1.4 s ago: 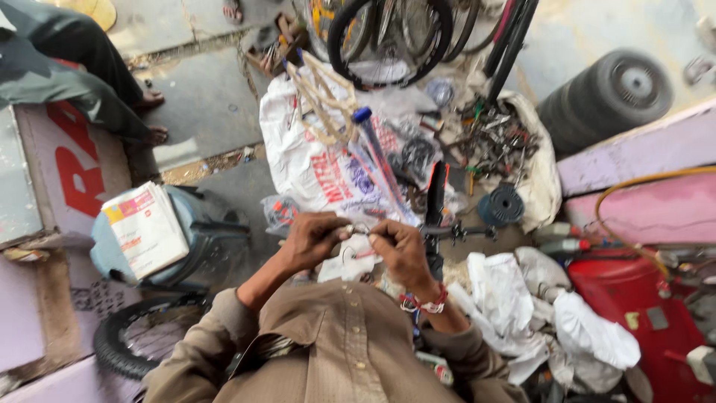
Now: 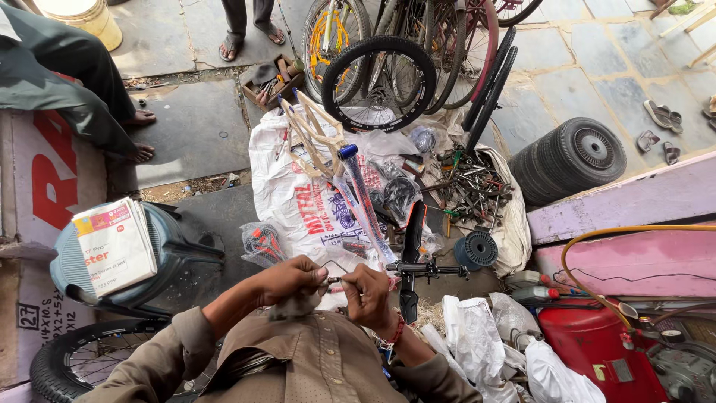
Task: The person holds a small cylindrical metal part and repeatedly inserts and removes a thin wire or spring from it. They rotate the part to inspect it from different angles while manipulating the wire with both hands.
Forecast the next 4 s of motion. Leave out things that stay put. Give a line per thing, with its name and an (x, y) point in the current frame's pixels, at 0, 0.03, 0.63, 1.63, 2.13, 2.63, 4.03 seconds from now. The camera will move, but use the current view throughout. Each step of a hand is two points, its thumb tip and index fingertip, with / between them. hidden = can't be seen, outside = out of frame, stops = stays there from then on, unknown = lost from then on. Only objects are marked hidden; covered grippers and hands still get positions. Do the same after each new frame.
metal spark plug: (326, 281) (326, 283) (336, 268) (333, 268) (328, 285) (329, 269) (322, 237)
thin dark wire: (336, 263) (335, 261) (345, 262) (334, 279) (345, 279) hidden (347, 234)
olive-brown rag: (294, 305) (295, 306) (281, 245) (298, 288) (306, 310) hidden (310, 264)
left hand: (328, 273)/(322, 294) (328, 273)/(320, 296) (333, 265)/(330, 270) (332, 273)/(330, 264) (331, 272)/(326, 299) (330, 269)/(328, 273) (330, 243)/(322, 236)
right hand: (344, 280)/(348, 282) (343, 282)/(347, 283) (349, 269)/(350, 275) (348, 274)/(349, 280) (346, 276)/(349, 280) (347, 271)/(348, 277) (358, 243)/(359, 241)

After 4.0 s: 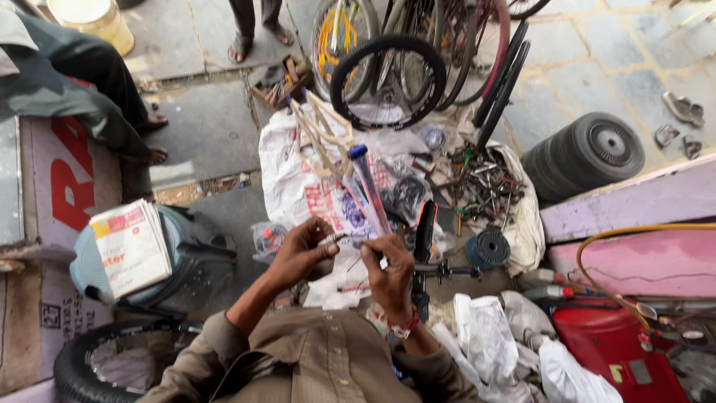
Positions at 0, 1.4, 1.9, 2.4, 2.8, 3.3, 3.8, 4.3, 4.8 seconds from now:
thin dark wire: (355, 237) (348, 261) (347, 251) (344, 260) (336, 256) (344, 253) (351, 247) (350, 247) (348, 262)
left hand: (338, 247)/(331, 239) (333, 249)/(334, 241) (333, 251)/(333, 241) (331, 257)/(331, 243) (331, 252)/(331, 248) (324, 237)/(328, 255) (328, 241)/(331, 252) (333, 243)/(334, 240) (336, 249)/(334, 234)
right hand: (366, 247)/(366, 244) (355, 247)/(353, 242) (352, 247)/(353, 250) (352, 250)/(355, 253) (351, 245)/(353, 247) (356, 244)/(358, 245) (356, 243)/(357, 244) (355, 243)/(355, 246) (353, 249)/(351, 253)

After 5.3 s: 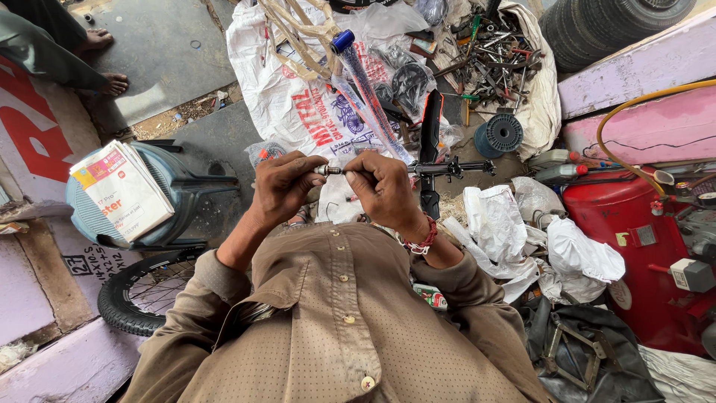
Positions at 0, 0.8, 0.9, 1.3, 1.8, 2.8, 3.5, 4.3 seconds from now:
metal spark plug: (328, 170) (329, 180) (333, 180) (331, 186) (331, 194) (332, 190) stops
thin dark wire: (343, 177) (338, 191) (342, 193) (330, 200) (342, 179) (338, 201) (335, 176) (326, 176)
olive-brown rag: (311, 195) hidden hidden hidden (304, 225) (309, 221) (311, 219) (302, 223)
left hand: (325, 179)/(324, 161) (324, 185)/(324, 172) (330, 189)/(329, 176) (325, 188)/(323, 182) (326, 192)/(324, 209) (331, 188)/(329, 201) (330, 186)/(328, 187) (324, 176)/(324, 203)
right hand: (349, 174)/(349, 175) (349, 183)/(346, 183) (351, 182)/(351, 182) (349, 187)/(350, 188) (349, 194)/(347, 194) (350, 187)/(351, 190) (349, 182)/(351, 186) (344, 184)/(346, 187)

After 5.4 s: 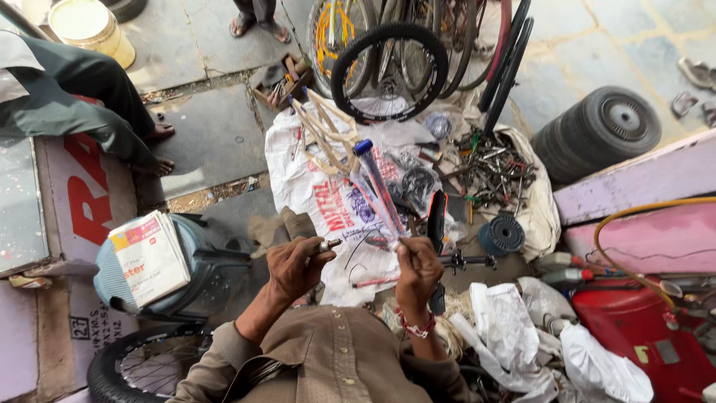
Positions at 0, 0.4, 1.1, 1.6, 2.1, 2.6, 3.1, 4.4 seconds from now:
metal spark plug: (329, 245) (334, 230) (303, 220) (288, 206) (242, 207) (235, 238) (228, 268) (13, 257)
thin dark wire: (365, 237) (347, 253) (356, 281) hidden hidden hidden hidden (291, 252)
olive-brown rag: (280, 232) (327, 291) (284, 261) (310, 261) (300, 243) (300, 293) (289, 300) (28, 271)
left hand: (333, 253)/(320, 243) (336, 239)/(332, 230) (301, 224)/(311, 233) (287, 181)/(295, 191) (215, 202)/(261, 209) (213, 243)/(260, 238) (216, 275)/(243, 259) outside/(59, 246)
right hand: (401, 245)/(398, 240) (348, 254)/(347, 249) (373, 264)/(372, 259) (387, 198)/(384, 199) (475, 268)/(476, 258) (479, 300)/(476, 294) (431, 279)/(427, 267) (350, 242)/(351, 241)

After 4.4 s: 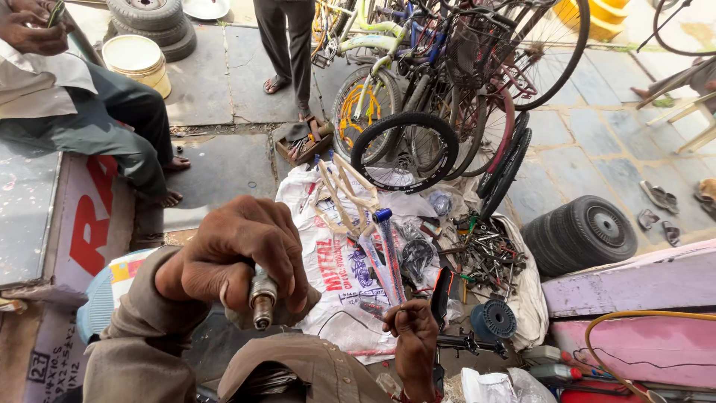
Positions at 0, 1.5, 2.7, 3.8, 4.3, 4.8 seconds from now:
metal spark plug: (263, 298) (335, 290) (258, 291) (290, 284) (323, 219) (358, 268)
thin dark wire: (341, 312) (351, 337) (352, 344) (351, 334) (347, 323) (378, 305)
olive-brown rag: (274, 313) (314, 345) (300, 341) (316, 324) (312, 318) (350, 341)
left hand: (223, 293)/(274, 291) (322, 282)/(321, 306) (243, 278)/(283, 285) (296, 271)/(322, 284) (315, 218)/(335, 239) (350, 263)/(355, 284)
right hand: (403, 311)/(402, 310) (382, 337)/(382, 335) (375, 339)/(373, 344) (366, 332)/(365, 340) (371, 319)/(369, 325) (407, 308)/(407, 307)

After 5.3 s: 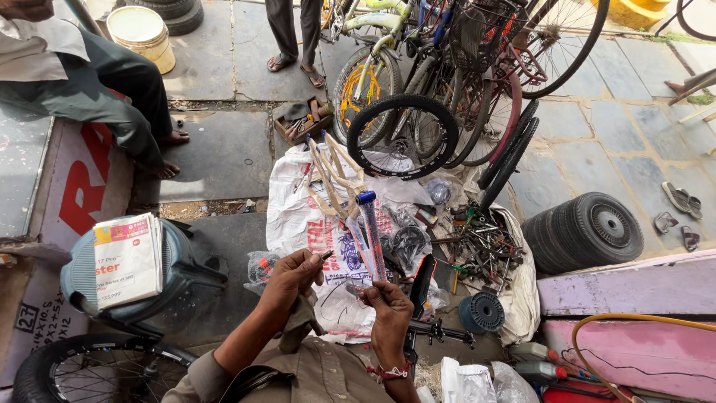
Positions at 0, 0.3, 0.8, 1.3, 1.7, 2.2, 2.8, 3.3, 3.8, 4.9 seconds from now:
metal spark plug: (323, 257) (325, 271) (339, 277) (339, 281) (340, 277) (340, 276) (336, 282) (336, 280) (337, 279) (331, 283)
thin dark wire: (342, 284) (343, 291) (355, 300) (357, 297) (350, 302) (343, 308) (347, 324) (346, 315) (345, 313) (343, 324)
olive-brown rag: (300, 319) (303, 321) (314, 329) (312, 328) (311, 319) (307, 323) (307, 327) (308, 321) (307, 321) (314, 325)
left hand: (315, 256)/(317, 270) (330, 278)/(327, 269) (330, 278)/(342, 277) (330, 281)/(341, 279) (335, 280)/(341, 275) (335, 280)/(340, 277) (325, 280)/(336, 284) (328, 282)/(334, 277) (330, 282)/(335, 277) (326, 290)/(338, 275)
right hand: (373, 288)/(373, 284) (363, 297)/(361, 293) (366, 291)/(370, 290) (366, 290)/(367, 283) (369, 288)/(365, 278) (368, 287)/(364, 280) (363, 287)/(358, 288) (363, 286)/(358, 288) (369, 281)/(364, 280) (357, 286)/(352, 286)

